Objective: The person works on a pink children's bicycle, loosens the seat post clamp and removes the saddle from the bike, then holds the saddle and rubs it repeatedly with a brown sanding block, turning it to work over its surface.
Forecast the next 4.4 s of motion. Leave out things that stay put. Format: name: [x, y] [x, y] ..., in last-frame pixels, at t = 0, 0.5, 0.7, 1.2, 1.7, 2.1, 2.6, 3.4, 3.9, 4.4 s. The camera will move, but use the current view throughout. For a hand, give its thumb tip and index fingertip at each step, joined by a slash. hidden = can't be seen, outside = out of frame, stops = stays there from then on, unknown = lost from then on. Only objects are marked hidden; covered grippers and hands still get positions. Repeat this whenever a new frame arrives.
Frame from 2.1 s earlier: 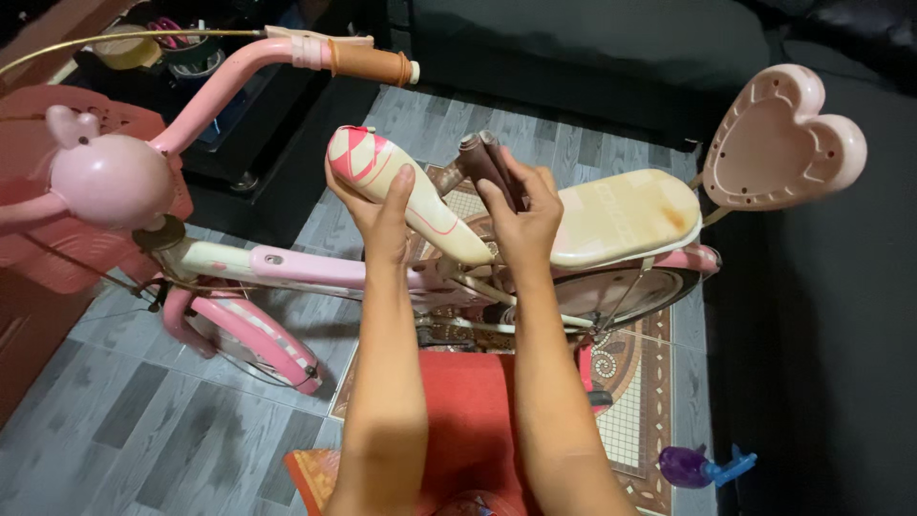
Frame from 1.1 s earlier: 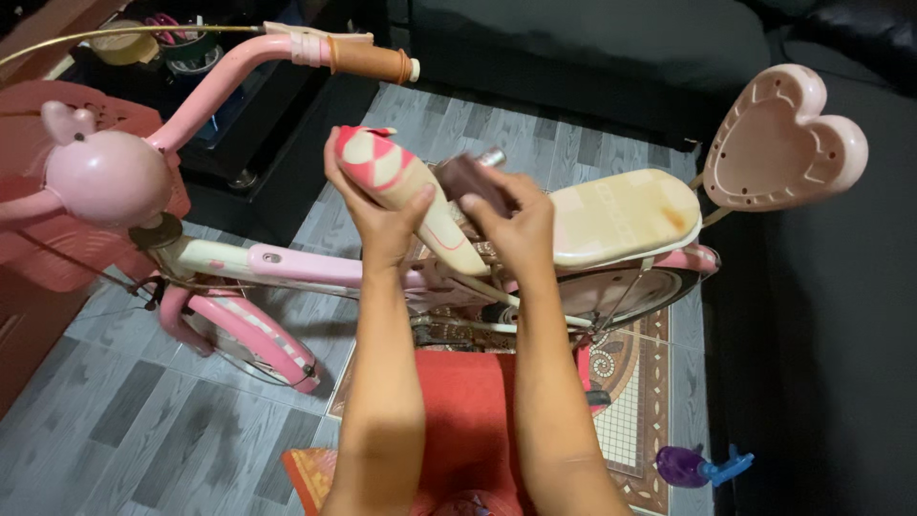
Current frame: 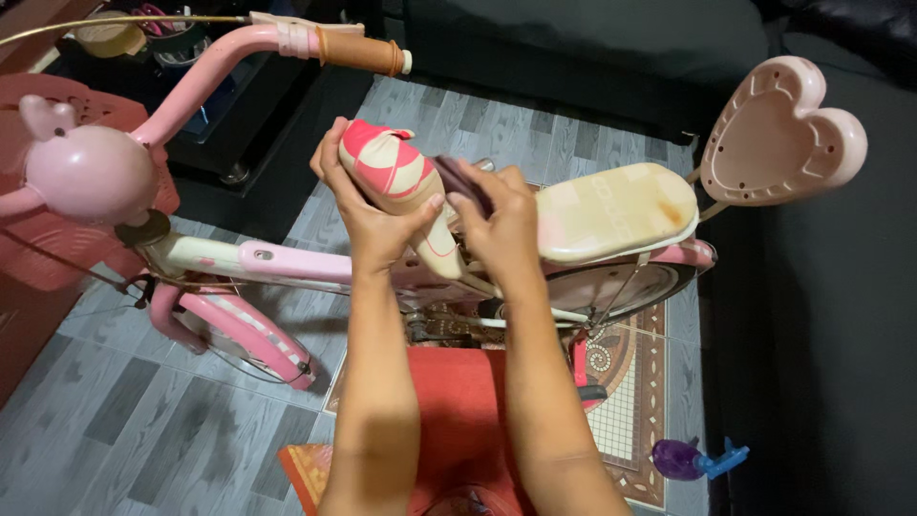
brown sanding block: [463, 185] [488, 170] [467, 184] [468, 184] [485, 171] [488, 169] [518, 161] [481, 166] [445, 184] [486, 176]
left hand: [444, 197]/[340, 122] [450, 199]/[350, 125] [449, 195]/[346, 124] [454, 197]/[349, 123] [440, 193]/[339, 128] [437, 191]/[336, 132] [425, 188]/[321, 135] [388, 173]/[322, 142] [387, 169]/[339, 140] [388, 166]/[363, 145]
right hand: [459, 198]/[467, 163] [477, 186]/[491, 154] [461, 197]/[472, 160] [460, 196]/[471, 161] [474, 187]/[488, 154] [479, 183]/[493, 149] [507, 172]/[530, 136] [471, 180]/[488, 145] [454, 202]/[461, 164] [491, 190]/[499, 149]

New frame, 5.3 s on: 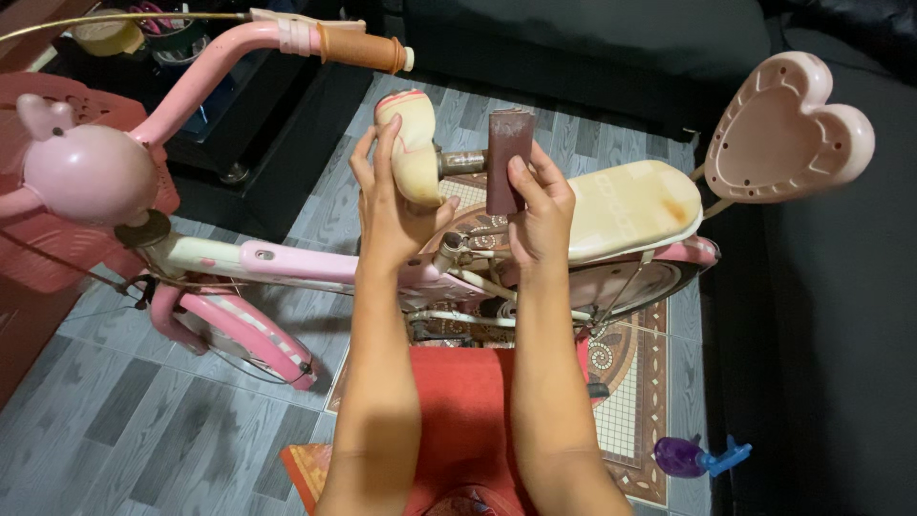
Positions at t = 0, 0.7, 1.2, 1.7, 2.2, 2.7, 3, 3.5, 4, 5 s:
cream and pink bicycle saddle with metal post: [413, 152] [392, 178] [400, 179] [402, 180] [415, 176] [425, 175] [413, 172] [401, 169] [400, 177] [401, 181]
brown sanding block: [509, 161] [485, 160] [450, 168] [447, 177] [479, 158] [477, 155] [485, 152] [447, 175] [443, 167] [461, 154]
left hand: [455, 203]/[393, 115] [402, 183]/[366, 133] [411, 168]/[372, 144] [417, 175]/[383, 149] [453, 191]/[406, 142] [466, 195]/[413, 146] [450, 186]/[397, 139] [429, 178]/[382, 141] [409, 168]/[377, 145] [404, 170]/[379, 140]
right hand: [518, 164]/[522, 138] [470, 172]/[494, 133] [453, 183]/[465, 147] [444, 193]/[453, 155] [472, 177]/[486, 141] [473, 174]/[491, 135] [477, 169]/[496, 131] [450, 183]/[458, 145] [450, 180]/[460, 142] [460, 174]/[473, 133]

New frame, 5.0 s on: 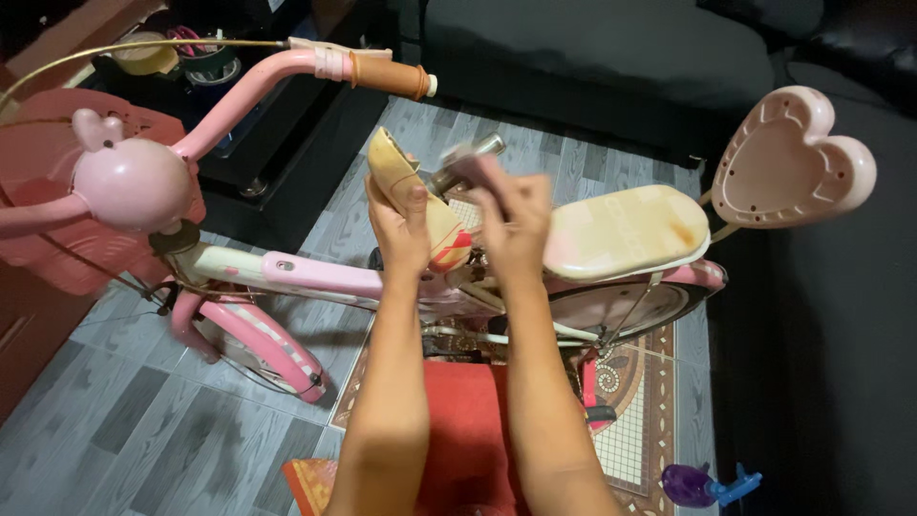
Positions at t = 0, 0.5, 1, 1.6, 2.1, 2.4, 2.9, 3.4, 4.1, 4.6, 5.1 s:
cream and pink bicycle saddle with metal post: [418, 198] [417, 200] [417, 198] [415, 198] [406, 202] [409, 206] [404, 213] [400, 212] [407, 213] [399, 215] [409, 213]
brown sanding block: [476, 173] [454, 193] [459, 191] [478, 175] [445, 198] [475, 176] [449, 194] [440, 197] [447, 194] [484, 181] [466, 179]
left hand: [422, 188]/[399, 159] [415, 186]/[398, 161] [424, 189]/[399, 164] [419, 189]/[394, 162] [389, 185]/[383, 160] [388, 177]/[380, 157] [372, 175]/[382, 156] [366, 178]/[384, 161] [379, 176]/[390, 160] [360, 178]/[391, 163] [380, 177]/[405, 175]
right hand: [473, 192]/[487, 154] [458, 207]/[468, 169] [461, 205]/[469, 171] [472, 194]/[487, 160] [456, 209]/[460, 175] [469, 194]/[483, 162] [450, 208]/[459, 176] [445, 215]/[452, 181] [453, 207]/[459, 176] [480, 198]/[500, 164] [461, 201]/[473, 171]

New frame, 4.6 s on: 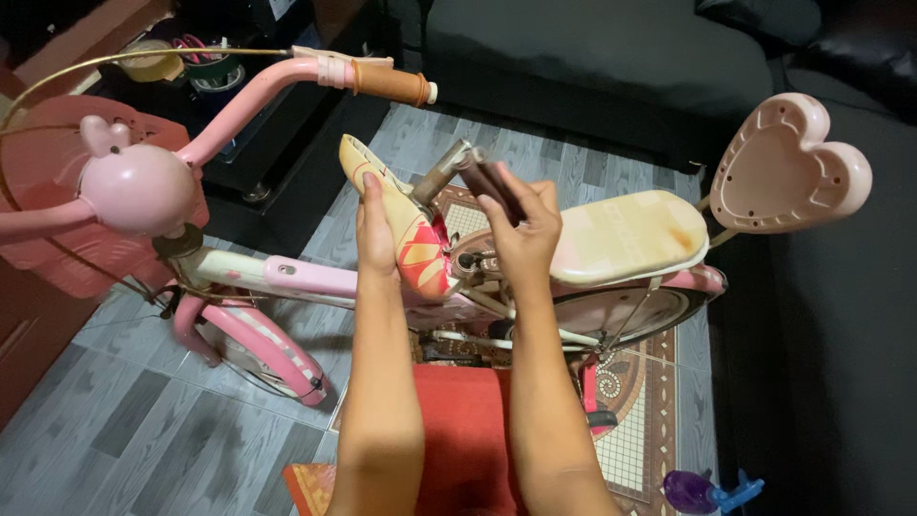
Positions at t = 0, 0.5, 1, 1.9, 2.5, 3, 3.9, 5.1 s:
cream and pink bicycle saddle with metal post: [401, 215] [410, 214] [419, 215] [412, 214] [420, 216] [419, 215] [406, 215] [396, 217]
brown sanding block: [486, 182] [468, 180] [487, 180] [448, 200] [485, 180] [496, 184] [513, 182] [432, 198]
left hand: [363, 178]/[393, 164] [382, 177]/[407, 176] [394, 178]/[404, 168] [382, 180]/[397, 168] [392, 180]/[404, 169] [388, 178]/[402, 171] [372, 177]/[397, 173] [361, 179]/[402, 178]
right hand: [482, 200]/[502, 165] [462, 202]/[475, 173] [475, 198]/[490, 169] [455, 214]/[461, 183] [475, 200]/[490, 173] [481, 197]/[497, 169] [508, 191]/[526, 161] [448, 216]/[438, 189]

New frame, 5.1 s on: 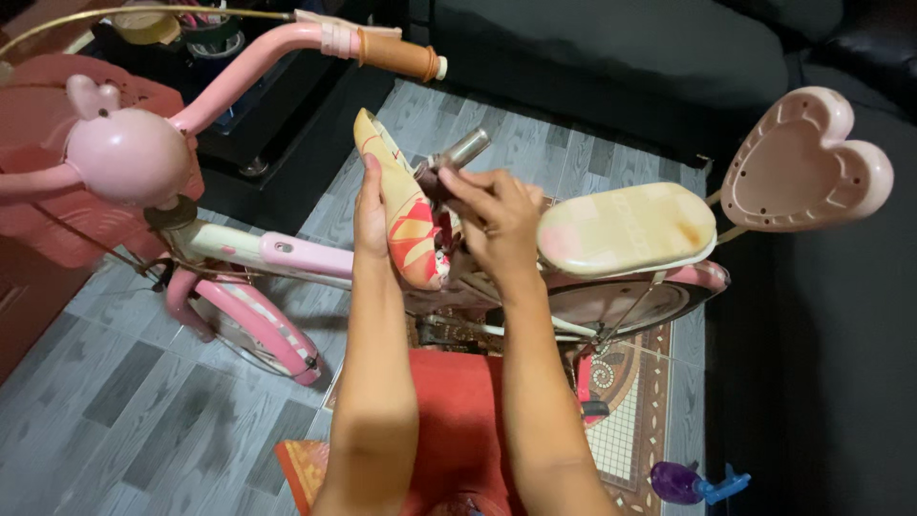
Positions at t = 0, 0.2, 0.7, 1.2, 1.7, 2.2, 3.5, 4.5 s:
cream and pink bicycle saddle with metal post: [401, 201] [408, 199] [417, 196] [413, 196] [419, 194] [423, 192] [423, 184] [419, 191]
brown sanding block: [441, 182] [484, 161] [481, 166] [455, 179] [461, 173] [494, 165] [486, 163] [504, 164]
left hand: [366, 159]/[409, 159] [372, 154]/[402, 157] [381, 152]/[402, 155] [375, 153]/[392, 153] [380, 156]/[395, 152] [397, 162]/[400, 149] [395, 160]/[404, 148] [420, 170]/[394, 143]
right hand: [457, 201]/[448, 173] [485, 182]/[497, 146] [473, 185]/[486, 151] [463, 199]/[469, 166] [463, 193]/[476, 158] [485, 182]/[501, 146] [485, 180]/[505, 149] [491, 180]/[511, 150]

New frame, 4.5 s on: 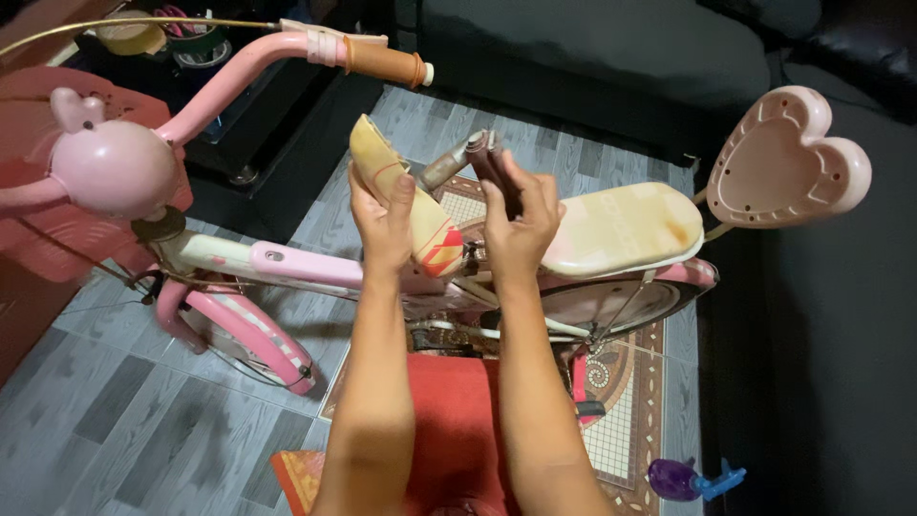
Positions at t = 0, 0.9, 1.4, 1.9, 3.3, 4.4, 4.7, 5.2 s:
cream and pink bicycle saddle with metal post: [408, 198] [413, 189] [416, 164] [431, 161] [428, 165] [394, 199] stops
brown sanding block: [491, 169] [466, 169] [508, 166] [525, 168] [471, 178] [481, 171] [439, 193] [457, 181]
left hand: [409, 177]/[383, 151] [436, 185]/[395, 150] [463, 206]/[427, 150] [474, 210]/[459, 168] [466, 196]/[439, 151] [383, 169]/[371, 160] [372, 169]/[375, 165] [371, 166]/[379, 168]
right hand: [480, 186]/[498, 155] [463, 192]/[477, 154] [499, 182]/[519, 148] [511, 180]/[534, 147] [472, 195]/[485, 161] [476, 189]/[495, 152] [446, 208]/[447, 173] [454, 196]/[461, 164]

